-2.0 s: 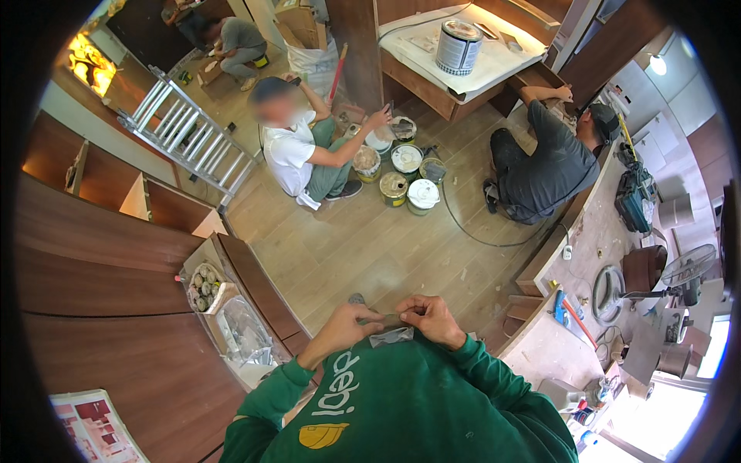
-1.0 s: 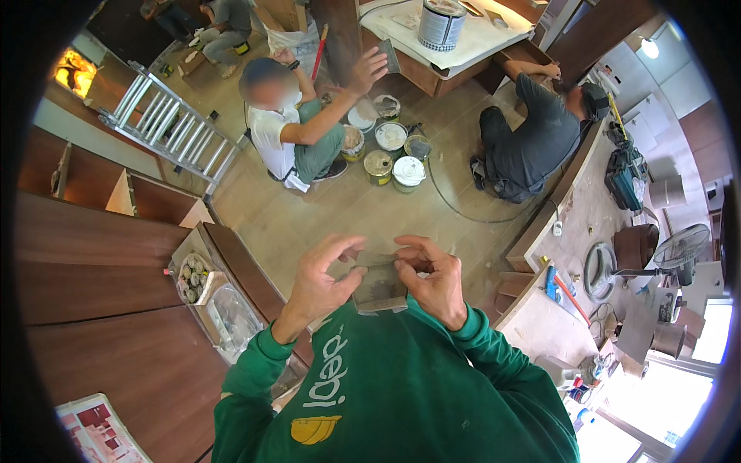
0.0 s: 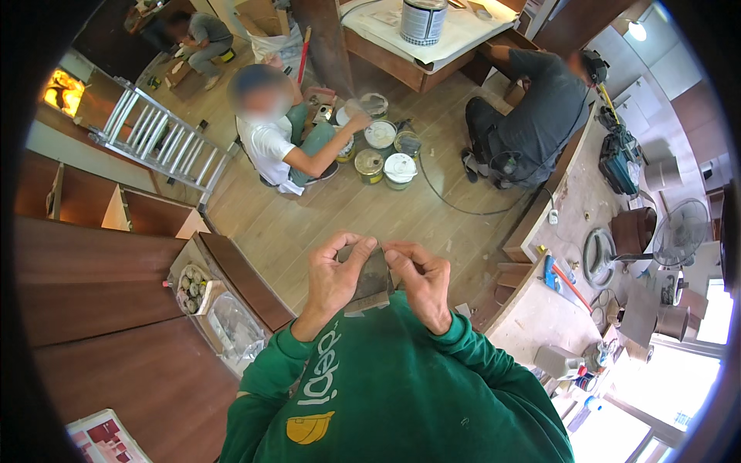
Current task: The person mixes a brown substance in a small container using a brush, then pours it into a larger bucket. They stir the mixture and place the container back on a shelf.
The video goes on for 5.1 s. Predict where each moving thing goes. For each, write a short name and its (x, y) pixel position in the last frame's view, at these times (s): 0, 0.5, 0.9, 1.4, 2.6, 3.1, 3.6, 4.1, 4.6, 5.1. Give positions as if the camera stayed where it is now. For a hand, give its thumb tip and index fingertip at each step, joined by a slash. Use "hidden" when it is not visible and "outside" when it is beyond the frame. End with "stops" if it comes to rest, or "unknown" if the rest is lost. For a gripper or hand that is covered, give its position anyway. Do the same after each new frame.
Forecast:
flat gray scraper blade with taped edge: (369, 282) (368, 292) (370, 290) (370, 297) (383, 296) (376, 302) (374, 303) (377, 303) (377, 274) (376, 282)
left hand: (372, 242)/(370, 248) (369, 251)/(369, 259) (358, 256)/(362, 252) (363, 263)/(366, 252) (363, 288)/(367, 278) (366, 290)/(365, 282) (365, 283)/(361, 283) (364, 279)/(359, 282) (365, 256)/(360, 241) (368, 261)/(361, 262)
right hand: (386, 259)/(386, 251) (378, 258)/(378, 257) (381, 262)/(383, 254) (386, 284)/(385, 269) (398, 281)/(393, 273) (391, 289)/(392, 284) (377, 284)/(384, 284) (381, 276)/(386, 274) (390, 264)/(389, 257) (381, 275)/(387, 268)

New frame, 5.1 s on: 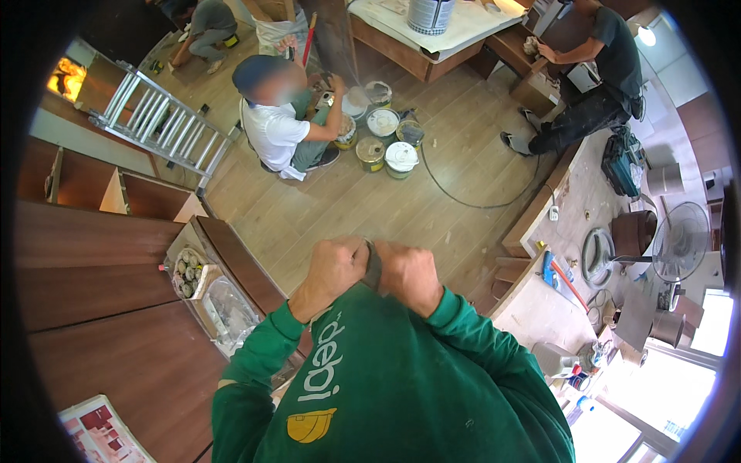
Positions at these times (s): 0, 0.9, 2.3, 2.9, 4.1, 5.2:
flat gray scraper blade with taped edge: (373, 267) (365, 246) (435, 225) (472, 156) (468, 67) (479, 33)
left hand: (365, 246)/(358, 247) (346, 242)/(344, 244) (437, 208)/(439, 204) (472, 142)/(469, 139) (463, 59)/(456, 66) (475, 28)/(470, 32)
right hand: (379, 261)/(384, 254) (376, 250)/(377, 245) (440, 226)/(442, 222) (478, 154)/(484, 157) (456, 0)/(467, 2) (455, 2)/(465, 2)

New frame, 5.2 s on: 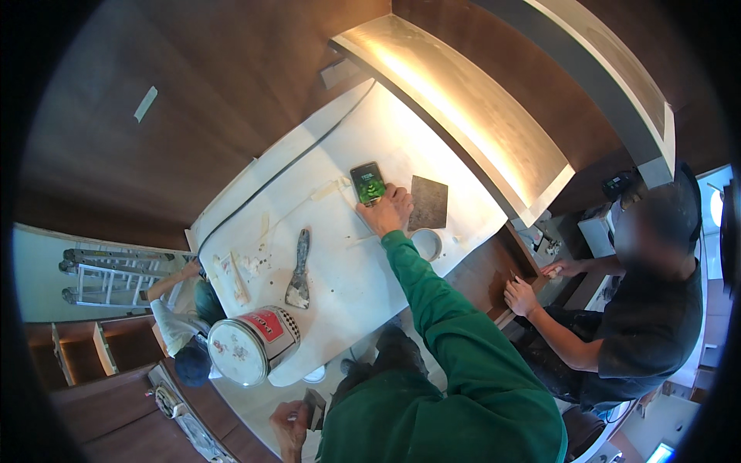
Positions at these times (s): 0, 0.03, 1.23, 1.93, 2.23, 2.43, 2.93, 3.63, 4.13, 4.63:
flat gray scraper blade with taped edge: (314, 410) (314, 409) (321, 420) (329, 433) (339, 439) (325, 444) (330, 447) (356, 427) (347, 412) (349, 417)
left hand: (305, 408)/(302, 404) (304, 407)/(301, 404) (311, 419)/(308, 414) (316, 426)/(315, 422) (325, 438)/(323, 435) (314, 444)/(312, 440) (313, 440)/(308, 434) (348, 417)/(343, 420) (343, 414)/(332, 406) (349, 417)/(339, 411)
right hand: (363, 205)/(389, 190) (363, 205)/(389, 190) (373, 218)/(399, 195) (329, 426)/(324, 412) (323, 441)/(307, 420) (227, 442)/(185, 382) (325, 447)/(308, 429) (356, 421)/(346, 409) (359, 406)/(357, 399) (358, 412)/(361, 404)

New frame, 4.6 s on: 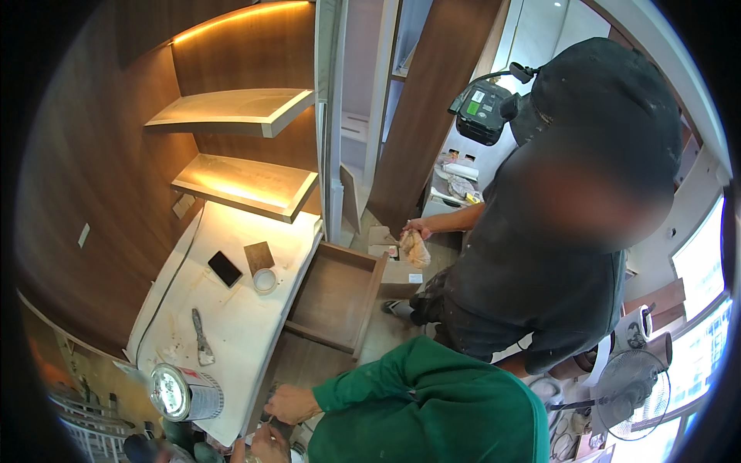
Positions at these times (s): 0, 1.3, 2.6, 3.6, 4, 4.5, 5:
flat gray scraper blade with taped edge: (281, 429) (270, 419) (256, 431) (285, 434) (263, 435) (258, 418) (266, 420)
left hand: (281, 430)/(273, 430) (268, 414)/(257, 410) (241, 432)/(224, 424) (272, 436)/(269, 438) (247, 438)/(241, 433) (258, 424)/(245, 431) (256, 426)/(236, 429)
right hand: (282, 418)/(281, 410) (271, 409)/(265, 398) (241, 413)/(227, 408) (269, 425)/(252, 413) (167, 405)/(160, 388) (257, 405)/(246, 395) (257, 407)/(251, 401)

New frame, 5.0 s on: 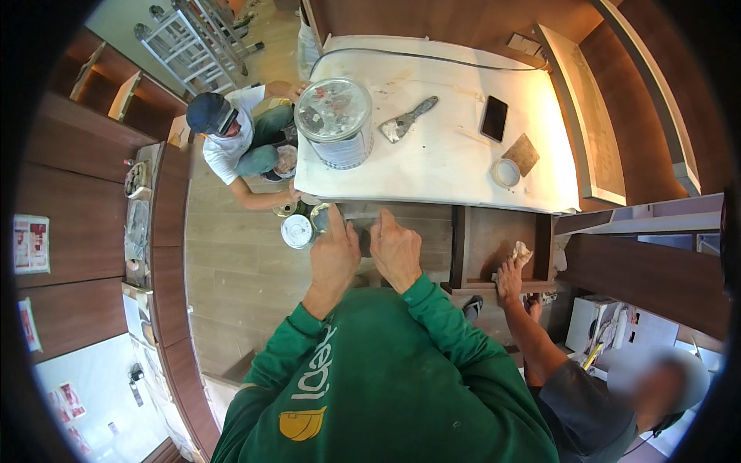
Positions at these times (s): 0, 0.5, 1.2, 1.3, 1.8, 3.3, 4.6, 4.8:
flat gray scraper blade with taped edge: (364, 238) (359, 237) (354, 241) (356, 250) (362, 258) (359, 249) (373, 251) (366, 248)
left hand: (350, 229)/(332, 207) (348, 235)/(338, 213) (352, 246)/(332, 213) (357, 266)/(342, 217) (357, 279)/(354, 232) (360, 273)/(352, 226) (367, 266)/(346, 211) (355, 250)/(338, 229)
right hand: (376, 224)/(379, 213) (357, 235)/(366, 214) (369, 234)/(375, 225) (372, 234)/(376, 228) (370, 235)/(379, 240) (368, 233)/(377, 237) (384, 244)/(392, 221) (378, 244)/(386, 224)

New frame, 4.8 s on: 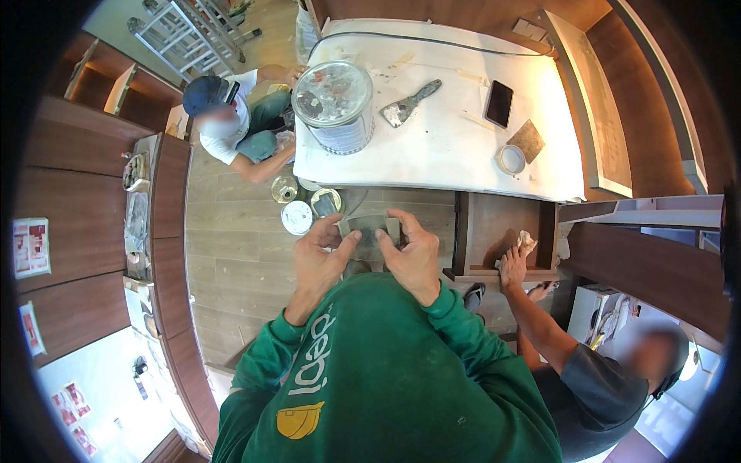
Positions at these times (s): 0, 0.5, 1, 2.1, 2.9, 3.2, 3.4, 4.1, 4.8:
flat gray scraper blade with taped edge: (369, 236) (366, 232) (335, 244) (159, 278) (117, 189) (112, 154) (102, 128) (123, 82) (117, 82)
left hand: (358, 238)/(340, 216) (349, 230)/(333, 217) (328, 250)/(319, 247) (165, 288)/(152, 275) (121, 188)/(117, 185) (116, 153)/(112, 154) (105, 130)/(101, 125) (125, 82)/(121, 83) (122, 76)/(115, 84)
right hand: (381, 233)/(390, 212) (374, 226)/(383, 206) (339, 232)/(346, 226) (165, 282)/(154, 262) (109, 144)/(111, 141) (154, 75)/(161, 68) (174, 21)/(178, 8) outside unknown

